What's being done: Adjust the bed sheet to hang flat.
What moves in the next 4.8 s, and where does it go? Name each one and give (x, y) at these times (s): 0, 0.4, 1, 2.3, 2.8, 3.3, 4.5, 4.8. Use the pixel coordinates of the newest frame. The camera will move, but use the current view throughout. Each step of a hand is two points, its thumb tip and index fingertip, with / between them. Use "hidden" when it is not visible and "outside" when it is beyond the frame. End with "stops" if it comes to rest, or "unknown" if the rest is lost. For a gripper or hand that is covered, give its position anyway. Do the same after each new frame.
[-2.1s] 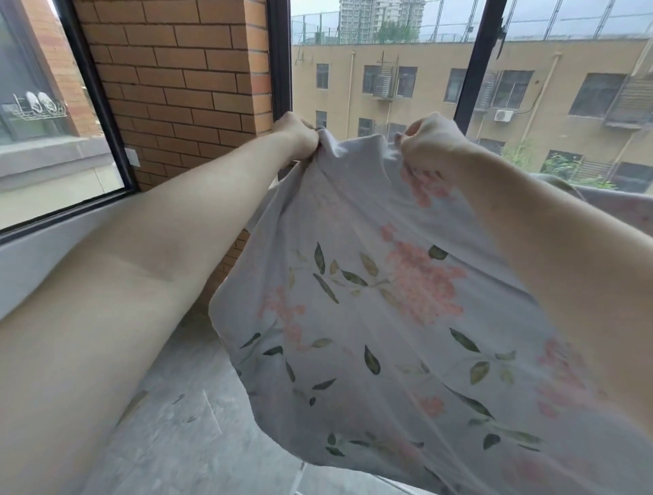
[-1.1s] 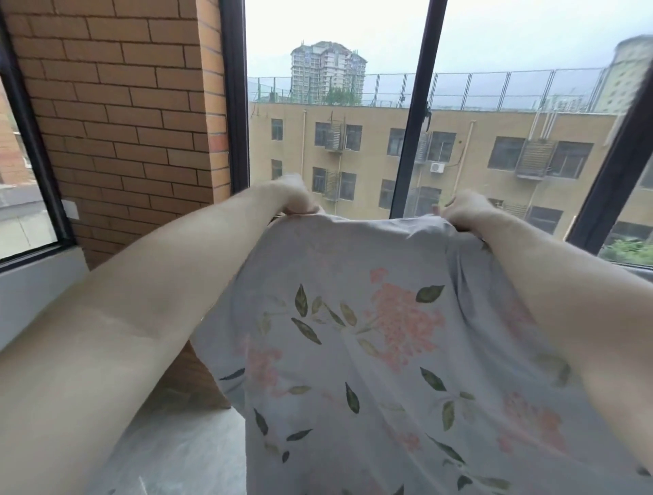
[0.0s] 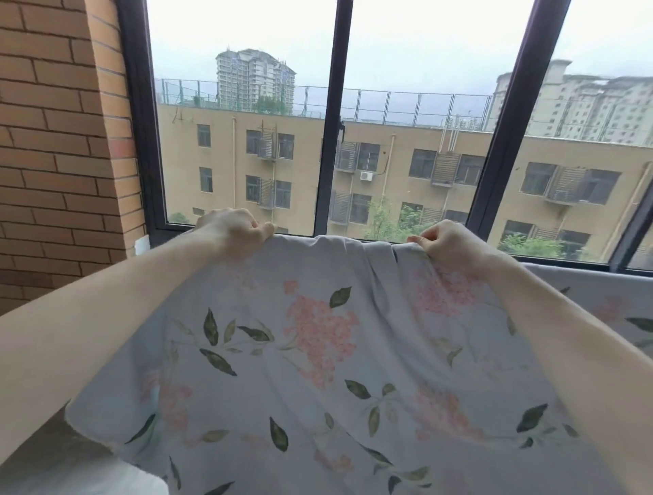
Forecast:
light blue floral bed sheet: (388, 373) (400, 363) (389, 390) (337, 385) (353, 378) (347, 380) (421, 399) (469, 414)
left hand: (272, 221)/(247, 245) (273, 221)/(253, 248) (269, 216)/(260, 234) (120, 241)/(120, 253) (196, 221)/(205, 233) (256, 227)/(237, 249) (263, 222)/(249, 250) (415, 260)/(392, 259)
right hand: (411, 238)/(431, 260) (501, 204)/(501, 215) (339, 236)/(338, 241) (291, 240)/(309, 247) (290, 227)/(314, 260) (299, 231)/(319, 258) (521, 255)/(521, 276) (515, 263)/(516, 260)

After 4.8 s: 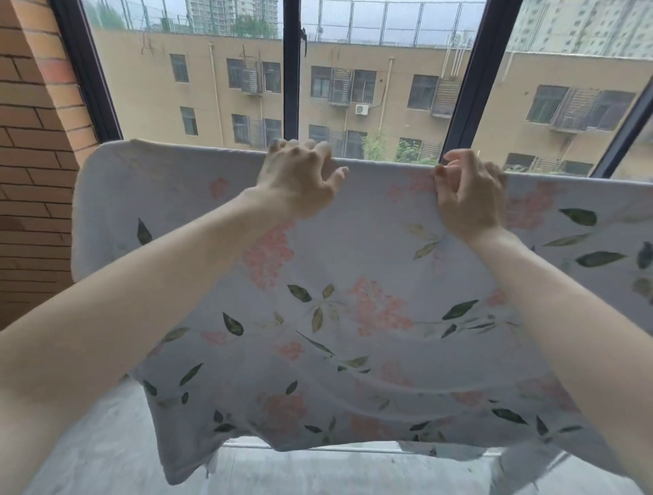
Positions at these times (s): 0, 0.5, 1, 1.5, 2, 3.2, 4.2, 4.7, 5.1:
light blue floral bed sheet: (388, 306) (460, 321) (494, 333) (551, 314) (564, 301) outside outside outside outside
left hand: (336, 164)/(318, 167) (423, 191)/(408, 174) (428, 193)/(410, 178) (593, 204)/(592, 189) (587, 197)/(577, 194) outside outside outside outside
right hand: (440, 164)/(447, 164) (565, 180)/(564, 186) (616, 184)/(614, 194) outside/(645, 194) outside outside outside outside outside

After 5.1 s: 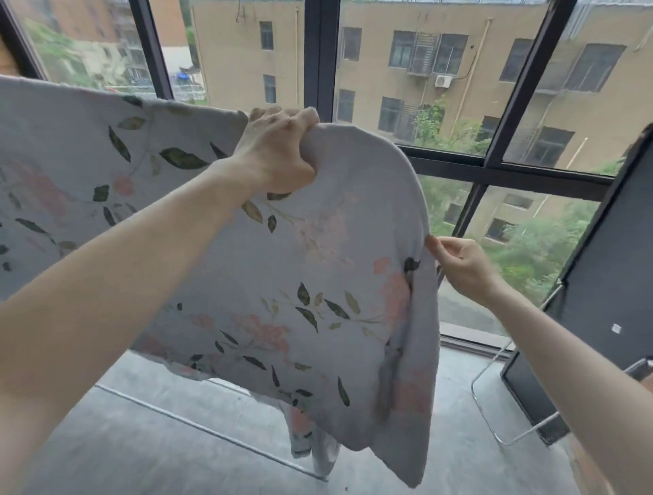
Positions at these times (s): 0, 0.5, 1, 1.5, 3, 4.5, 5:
light blue floral bed sheet: (235, 260) (245, 260) (289, 226) (391, 223) (357, 222) (284, 209) (288, 208)
left hand: (304, 163)/(311, 136) (307, 165)/(313, 140) (338, 151)/(333, 141) (405, 146)/(395, 159) (393, 278)/(380, 251) (432, 284)/(430, 291) (384, 268)/(390, 280)
right hand: (427, 232)/(418, 249) (404, 197)/(390, 207) (406, 204)/(405, 228) (402, 214)/(415, 223) (407, 262)/(396, 265) (343, 248)/(341, 252) (341, 247)/(339, 252)

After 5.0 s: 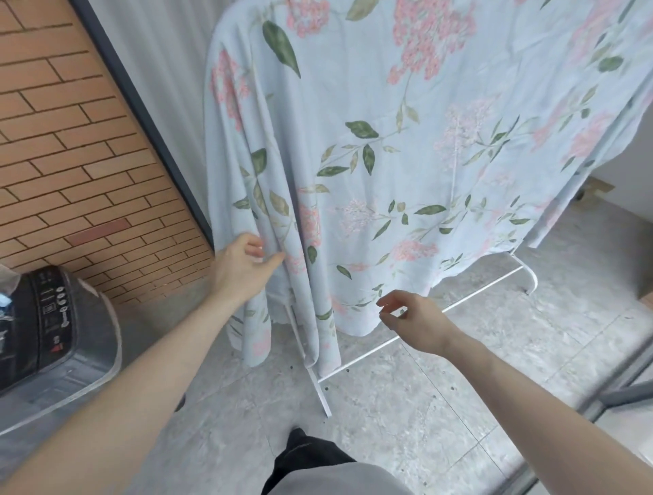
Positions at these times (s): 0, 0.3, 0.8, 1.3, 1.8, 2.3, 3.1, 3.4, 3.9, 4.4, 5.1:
light blue floral bed sheet: (403, 163) (400, 161) (395, 168) (405, 163) (403, 171) (399, 173) (409, 175) (405, 173) (376, 179) (304, 175) (262, 130)
left hand: (277, 251)/(263, 247) (243, 221)/(222, 219) (175, 188)/(181, 188) (317, 280)/(296, 278) (217, 257)/(219, 256) (250, 294)/(241, 299) (347, 261)/(329, 246) (335, 270)/(314, 258) (283, 274)/(274, 246) (241, 256)/(248, 247) (248, 73)/(248, 11)
right hand: (385, 313)/(379, 305) (379, 314)/(373, 306) (380, 308)/(373, 302) (390, 324)/(386, 318) (410, 334)/(406, 331) (422, 341)/(418, 336) (453, 330)/(447, 324) (430, 330)/(424, 325) (385, 347)/(381, 341) (309, 320)/(312, 313) (287, 210)/(302, 194)

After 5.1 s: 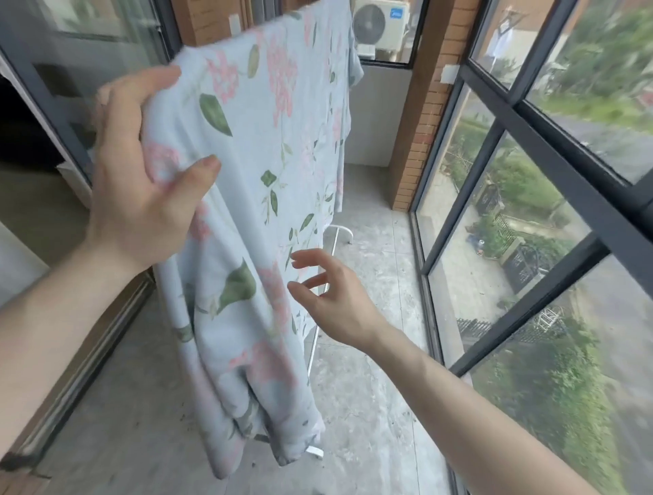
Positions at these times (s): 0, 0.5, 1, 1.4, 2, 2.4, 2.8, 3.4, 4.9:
light blue floral bed sheet: (260, 214) (217, 233) (219, 223) (231, 209) (262, 203) (301, 196) (314, 215) (307, 158) (365, 132)
left hand: (211, 159)/(181, 84) (169, 73)/(209, 100) (210, 58)/(186, 87) (210, 55)/(168, 79) (235, 52)/(255, 56) (305, 24)/(324, 33) (341, 68)/(355, 75) (242, 165)/(267, 133) (270, 149)/(273, 147)
right hand: (294, 283)/(293, 259) (248, 201)/(244, 194) (159, 161)/(180, 169) (150, 149)/(170, 193) (174, 153)/(164, 199) (293, 137)/(265, 168) (351, 196)/(344, 224) (242, 265)/(276, 273) (291, 168)/(303, 164)

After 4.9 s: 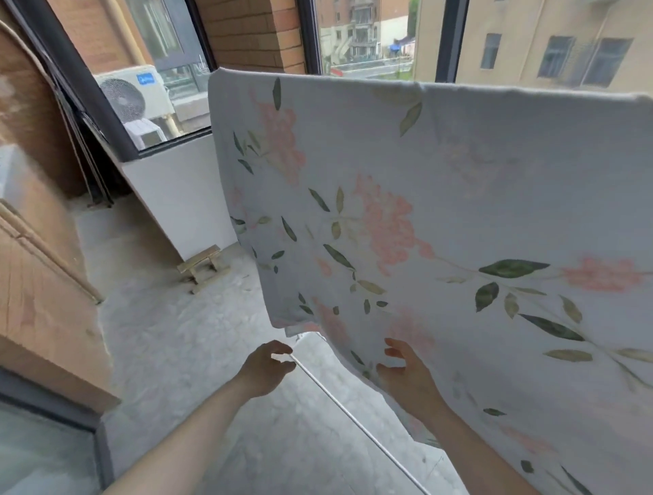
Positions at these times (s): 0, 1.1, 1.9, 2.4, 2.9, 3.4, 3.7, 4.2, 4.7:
light blue floral bed sheet: (459, 245) (362, 228) (344, 261) (345, 267) (350, 280) (339, 266) (325, 249) (327, 242) (329, 237)
left hand: (294, 364)/(294, 354) (263, 315)/(263, 310) (291, 311)/(292, 318) (280, 314)/(278, 320) (286, 323)/(282, 330) (264, 295)/(258, 289) (251, 252)/(246, 261) (245, 240)/(248, 229) (243, 225)/(235, 223)
right hand: (382, 369)/(385, 345) (305, 346)/(321, 344) (310, 324)/(320, 337) (317, 327)/(317, 330) (318, 342)/(315, 347) (278, 314)/(294, 318) (260, 275)/(273, 279) (266, 273)/(266, 275) (275, 293)/(280, 291)

